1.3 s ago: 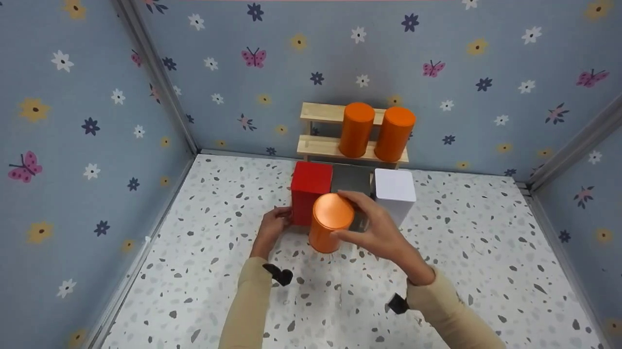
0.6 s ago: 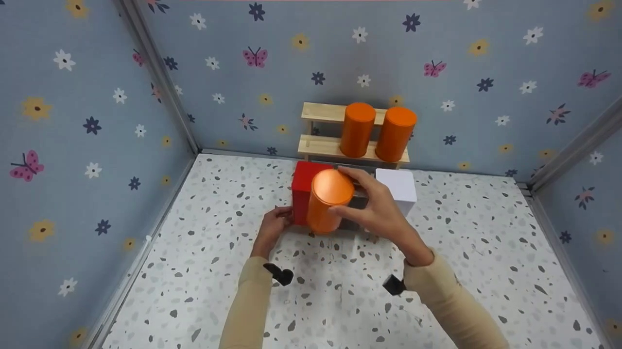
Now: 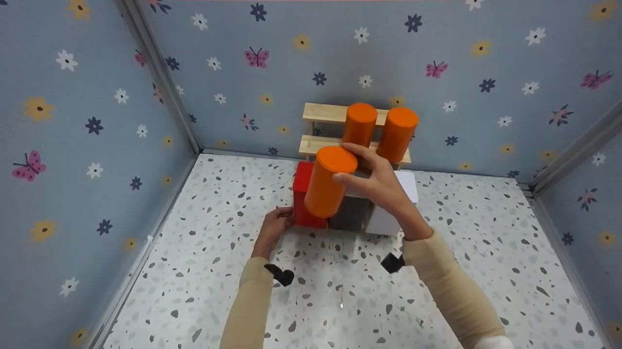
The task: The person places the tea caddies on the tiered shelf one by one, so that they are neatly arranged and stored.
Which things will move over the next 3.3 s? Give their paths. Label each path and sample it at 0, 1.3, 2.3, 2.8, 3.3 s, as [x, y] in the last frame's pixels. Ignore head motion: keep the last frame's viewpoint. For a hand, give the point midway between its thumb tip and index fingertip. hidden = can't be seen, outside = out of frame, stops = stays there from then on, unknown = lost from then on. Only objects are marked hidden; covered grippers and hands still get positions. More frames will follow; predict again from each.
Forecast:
orange cylindrical tea caddy: [329, 181] [324, 131] [322, 129] stops
right hand: [333, 156] [323, 112] [319, 108] [319, 106] [315, 103]

